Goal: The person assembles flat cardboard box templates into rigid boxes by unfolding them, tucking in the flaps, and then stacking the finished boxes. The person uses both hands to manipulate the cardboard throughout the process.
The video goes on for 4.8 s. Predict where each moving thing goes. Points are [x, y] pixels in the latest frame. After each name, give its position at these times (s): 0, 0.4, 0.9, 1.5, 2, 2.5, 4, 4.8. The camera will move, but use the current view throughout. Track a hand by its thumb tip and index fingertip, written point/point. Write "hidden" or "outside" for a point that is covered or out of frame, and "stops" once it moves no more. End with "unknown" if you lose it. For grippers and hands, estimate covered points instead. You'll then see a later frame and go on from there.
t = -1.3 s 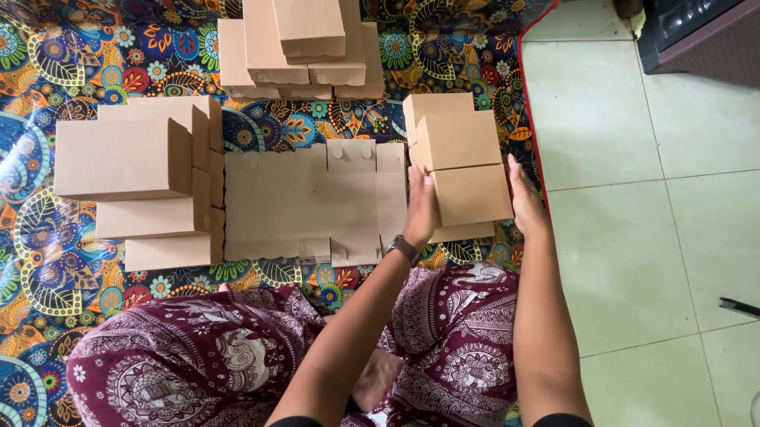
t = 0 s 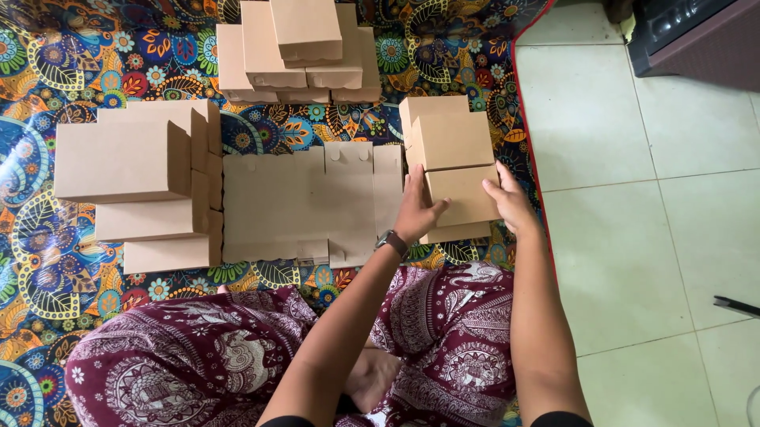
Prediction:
folded brown cardboard box: [462, 196] [460, 195] [460, 214] stops
flat cardboard box template: [313, 204] [313, 204] [313, 204] [313, 204] [320, 205] [320, 206] [305, 191] [323, 203]
right hand: [485, 181]/[498, 160] [483, 175]/[499, 156] [499, 165]/[505, 156] [483, 204]/[486, 194] [353, 278]/[355, 253] [353, 255]/[357, 254] [282, 247]/[284, 233] [350, 255]/[339, 227]

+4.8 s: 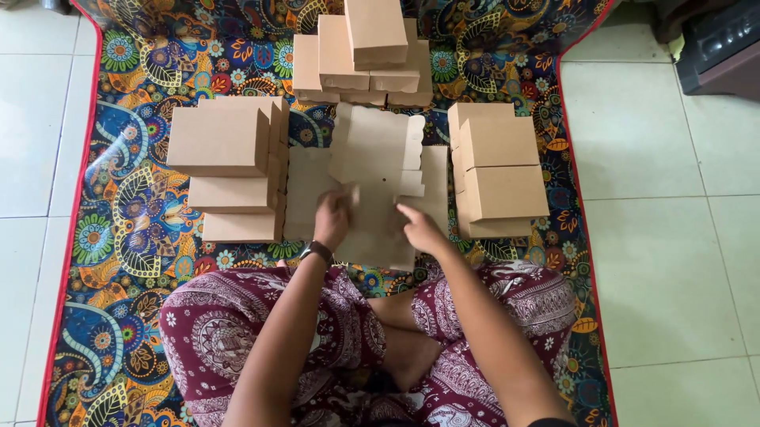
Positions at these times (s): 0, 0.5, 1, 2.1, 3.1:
flat cardboard box template: [376, 187] [376, 189] [377, 185] [376, 191] [372, 209]
left hand: [340, 211]/[348, 196] [359, 228]/[358, 226] [318, 225]/[314, 227] [359, 233]/[357, 220] [362, 212]/[356, 216]
right hand: [406, 226]/[395, 203] [398, 243]/[389, 230] [438, 240]/[436, 220] [404, 234]/[401, 216] [399, 224]/[389, 211]

